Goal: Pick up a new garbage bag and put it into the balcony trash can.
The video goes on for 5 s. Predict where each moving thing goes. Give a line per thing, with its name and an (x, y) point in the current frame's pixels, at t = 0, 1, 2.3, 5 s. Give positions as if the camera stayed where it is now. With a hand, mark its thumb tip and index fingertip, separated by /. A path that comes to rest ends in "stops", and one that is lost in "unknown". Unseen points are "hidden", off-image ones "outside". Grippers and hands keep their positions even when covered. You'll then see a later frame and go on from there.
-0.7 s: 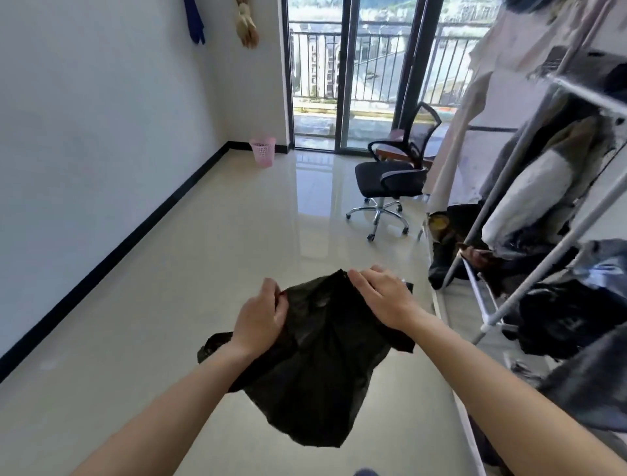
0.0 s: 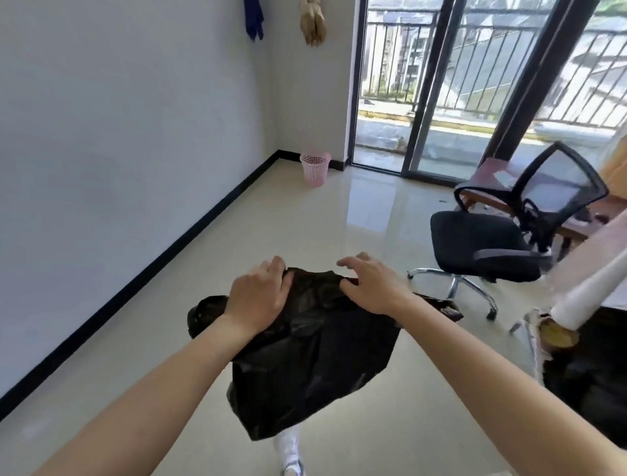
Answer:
black garbage bag: (309, 343) (305, 137) (322, 100) (316, 160)
left hand: (290, 273)/(278, 274) (285, 120)/(284, 116) (311, 101)/(309, 104) (302, 153)/(299, 155)
right hand: (343, 279)/(338, 263) (347, 125)/(346, 126) (335, 97)/(336, 98) (332, 152)/(333, 156)

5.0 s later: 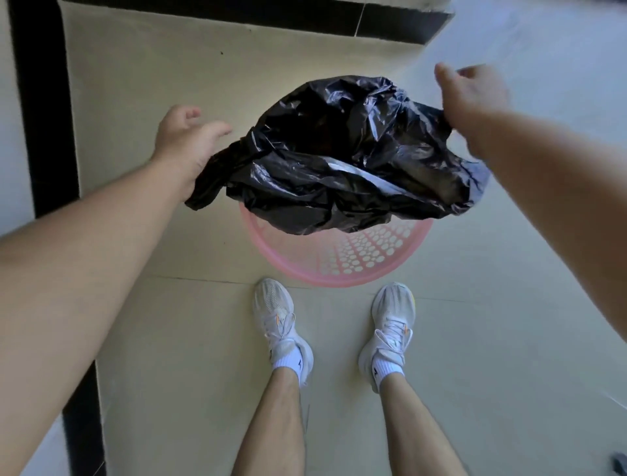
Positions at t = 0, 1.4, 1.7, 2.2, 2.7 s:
black garbage bag: (338, 157) (340, 148) (333, 147) (323, 166) (333, 149)
pink plastic trash basket: (335, 240) (335, 240) (331, 158) (321, 174) (330, 161)
left hand: (230, 120)/(206, 111) (245, 212)/(219, 193) (273, 187)/(266, 117) (257, 213)/(223, 165) (264, 185)/(224, 139)
right hand: (441, 60)/(443, 85) (449, 197)/(471, 172) (415, 139)/(411, 95) (401, 202)/(429, 173) (414, 175)/(419, 164)

